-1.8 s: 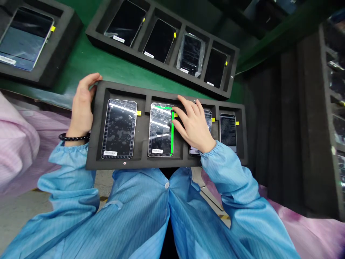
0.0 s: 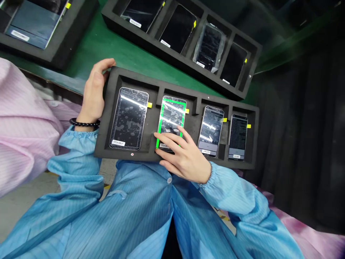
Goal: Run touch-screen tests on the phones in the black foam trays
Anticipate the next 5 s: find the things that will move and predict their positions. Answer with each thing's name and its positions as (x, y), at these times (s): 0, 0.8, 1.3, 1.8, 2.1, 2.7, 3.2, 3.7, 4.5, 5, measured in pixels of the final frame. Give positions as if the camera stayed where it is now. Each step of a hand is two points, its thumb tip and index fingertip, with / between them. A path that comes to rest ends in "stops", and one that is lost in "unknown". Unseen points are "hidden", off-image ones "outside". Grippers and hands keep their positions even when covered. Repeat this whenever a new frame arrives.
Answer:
left hand: (99, 73)/(113, 61) (99, 51)/(122, 53) (98, 48)/(124, 55) (100, 48)/(124, 53) stops
right hand: (160, 162)/(158, 153) (164, 120)/(161, 115) (123, 97)/(124, 92) (140, 100)/(140, 96) (150, 100)/(150, 98) (147, 100)/(148, 98) (138, 147)/(140, 141) (129, 101)/(126, 96) (108, 151)/(115, 146) (137, 151)/(139, 147)

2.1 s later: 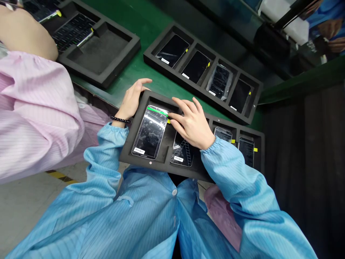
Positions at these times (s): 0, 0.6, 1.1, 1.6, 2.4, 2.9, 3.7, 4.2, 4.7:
right hand: (171, 120)/(168, 118) (168, 120)/(166, 117) (157, 161)/(157, 155) (154, 120)/(150, 115) (131, 162)/(134, 158) (156, 165)/(155, 161) (151, 116)/(149, 108) (151, 133)/(150, 126) (154, 166)/(154, 162)

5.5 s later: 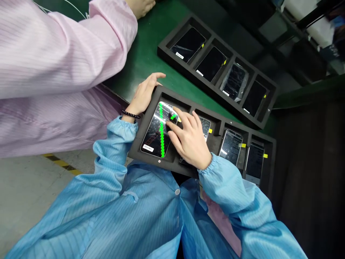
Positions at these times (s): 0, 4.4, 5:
black foam tray with four phones: (207, 141) (219, 159) (219, 159)
left hand: (155, 74)/(166, 77) (157, 165)/(175, 144) (165, 143)/(164, 119)
right hand: (168, 131)/(166, 124) (220, 141)/(211, 129) (210, 140)/(205, 130)

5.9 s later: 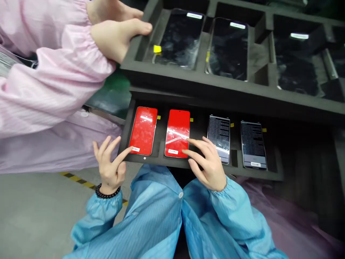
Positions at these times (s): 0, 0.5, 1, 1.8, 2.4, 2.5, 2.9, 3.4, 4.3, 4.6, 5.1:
left hand: (123, 163)/(132, 145) (125, 168)/(131, 146) (126, 169)/(131, 147) (126, 170)/(128, 145) (125, 171)/(126, 146) (125, 171)/(127, 146) (125, 170)/(126, 145) (125, 170)/(131, 147) (122, 171)/(120, 148) (122, 172)/(128, 150) (123, 171)/(129, 149)
right hand: (189, 157)/(182, 152) (174, 167)/(168, 153) (173, 167)/(167, 153) (173, 168)/(166, 150) (173, 168)/(167, 148) (173, 168)/(167, 148) (173, 168)/(166, 148) (172, 170)/(166, 152) stops

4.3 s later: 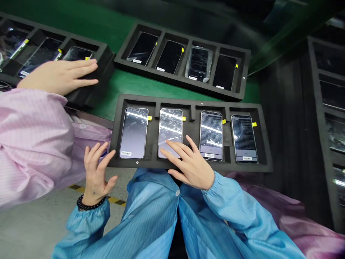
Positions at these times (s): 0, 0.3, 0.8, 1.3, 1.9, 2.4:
left hand: (116, 175)/(113, 152) (117, 175)/(121, 153) (117, 175)/(122, 152) (117, 173)/(116, 149) (137, 144)/(140, 126) (132, 149)/(141, 134)
right hand: (167, 170)/(159, 150) (167, 170)/(160, 151) (167, 170)/(159, 152) (168, 170)/(161, 151) (185, 144)/(178, 135) (184, 143)/(178, 134)

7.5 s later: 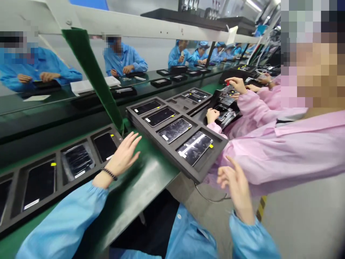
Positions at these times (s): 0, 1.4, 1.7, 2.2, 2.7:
black foam tray with four phones: (172, 129) (133, 243) (75, 249) (73, 235) (76, 236)
left hand: (137, 152)/(141, 139) outside outside (124, 198)/(111, 172) (123, 191)/(115, 167)
right hand: (222, 167)/(223, 157) (234, 207)/(212, 174) (167, 190)/(165, 168) (158, 178)/(152, 175) (160, 178)/(152, 177)

